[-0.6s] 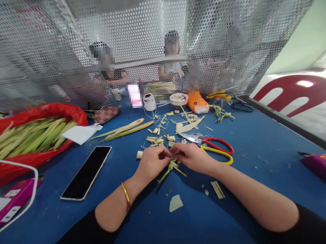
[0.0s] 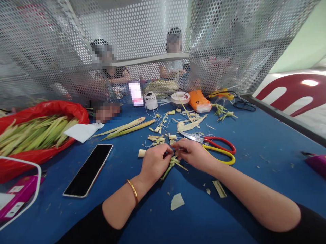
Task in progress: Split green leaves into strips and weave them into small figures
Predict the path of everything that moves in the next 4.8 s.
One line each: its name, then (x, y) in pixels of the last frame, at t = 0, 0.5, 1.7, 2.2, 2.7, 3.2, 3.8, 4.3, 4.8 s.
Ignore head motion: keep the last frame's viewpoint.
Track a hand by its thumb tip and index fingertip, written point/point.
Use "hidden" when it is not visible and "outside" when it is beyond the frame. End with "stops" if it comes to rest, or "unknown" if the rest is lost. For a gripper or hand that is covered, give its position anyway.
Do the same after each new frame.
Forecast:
small woven leaf figure: (173, 161) (174, 159) (174, 159) (173, 159) (173, 159) (173, 158) (171, 157) (170, 158) (170, 151)
left hand: (168, 155)/(173, 156) (169, 153)/(172, 154) (170, 152)/(171, 153) (170, 152)/(172, 153) (171, 152)/(172, 153) (168, 150)/(167, 152) (164, 149)/(164, 152) (168, 145)/(168, 144) (179, 153)/(177, 149)
right hand: (181, 154)/(171, 152) (181, 153)/(176, 154) (180, 151)/(177, 153) (179, 153)/(174, 155) (178, 150)/(178, 153) (184, 153)/(185, 158) (178, 152)/(178, 155) (172, 152)/(173, 154) (174, 141)/(177, 147)

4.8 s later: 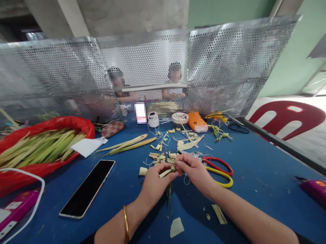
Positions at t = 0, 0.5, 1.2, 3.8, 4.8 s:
small woven leaf figure: (172, 169) (169, 164) (172, 171) (154, 159) (157, 165)
scissors with red and yellow handles: (211, 167) (211, 167) (211, 167) (275, 151) (196, 174)
left hand: (179, 172)/(178, 168) (172, 164)/(171, 162) (177, 169)/(173, 171) (154, 154)/(156, 156) (157, 156)/(161, 159)
right hand: (175, 160)/(178, 166) (182, 156)/(185, 160) (176, 169)/(179, 176) (259, 162)/(243, 149) (201, 176)/(190, 161)

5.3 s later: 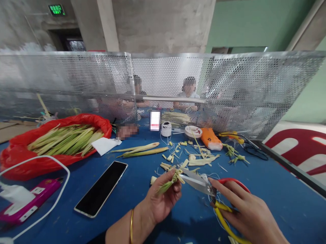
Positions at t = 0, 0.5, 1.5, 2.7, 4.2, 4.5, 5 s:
small woven leaf figure: (174, 178) (175, 181) (175, 177) (182, 182) (189, 186) (191, 183) (180, 175)
scissors with red and yellow handles: (215, 196) (216, 197) (225, 194) (221, 209) (207, 186) (210, 186) (207, 184)
left hand: (176, 170)/(177, 173) (177, 171)/(177, 176) (178, 171)/(176, 174) (187, 180)/(184, 177) (194, 189)/(194, 186) (188, 186)/(183, 164) (184, 176)/(182, 174)
right hand: (222, 199)/(209, 180) (222, 201)/(210, 182) (221, 203)/(211, 182) (212, 215)/(203, 203) (196, 183)/(193, 178) (198, 183)/(197, 173) (198, 189)/(199, 172)

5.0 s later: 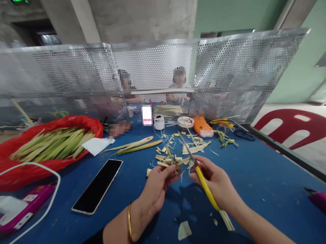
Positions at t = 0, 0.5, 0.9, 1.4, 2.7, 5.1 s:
small woven leaf figure: (172, 165) (166, 159) (167, 161) (163, 161) (161, 159) (173, 171)
scissors with red and yellow handles: (198, 169) (198, 183) (199, 184) (198, 185) (200, 190) hidden
left hand: (176, 165)/(174, 163) (169, 161)/(165, 160) (170, 161)/(166, 160) (167, 159)/(165, 158) (169, 161)/(166, 158) (173, 164)/(177, 167)
right hand: (189, 175)/(190, 159) (191, 189)/(190, 180) (191, 188)/(190, 185) (192, 194)/(189, 181) (191, 196)/(188, 186) unknown

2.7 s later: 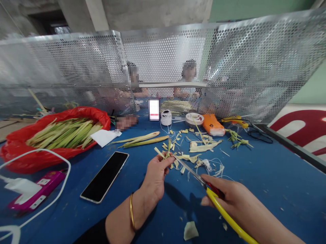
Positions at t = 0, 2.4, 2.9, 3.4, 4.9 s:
small woven leaf figure: (168, 155) (181, 169) (181, 175) (182, 174) (195, 174)
scissors with red and yellow handles: (210, 190) hidden (227, 189) hidden (237, 193)
left hand: (176, 158)/(173, 154) (182, 161)/(185, 165) (184, 169)/(189, 172) (186, 165)/(189, 171) (194, 172)/(193, 178)

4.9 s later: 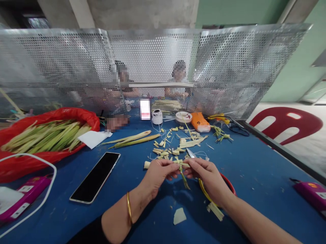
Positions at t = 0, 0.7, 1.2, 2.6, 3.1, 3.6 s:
small woven leaf figure: (181, 166) (184, 169) (182, 165) (222, 137) stops
long yellow-green leaf: hidden hidden hidden (139, 142) (179, 149) (179, 168)
left hand: (181, 165)/(181, 171) (185, 166)/(183, 168) (182, 163)/(180, 164) (142, 142)/(145, 142) (177, 139)/(175, 144) (182, 153)/(185, 153)
right hand: (187, 161)/(183, 165) (186, 164)/(184, 166) (182, 168)/(183, 164) (192, 165)/(190, 164) (189, 145)/(182, 146) (180, 156)/(179, 155)

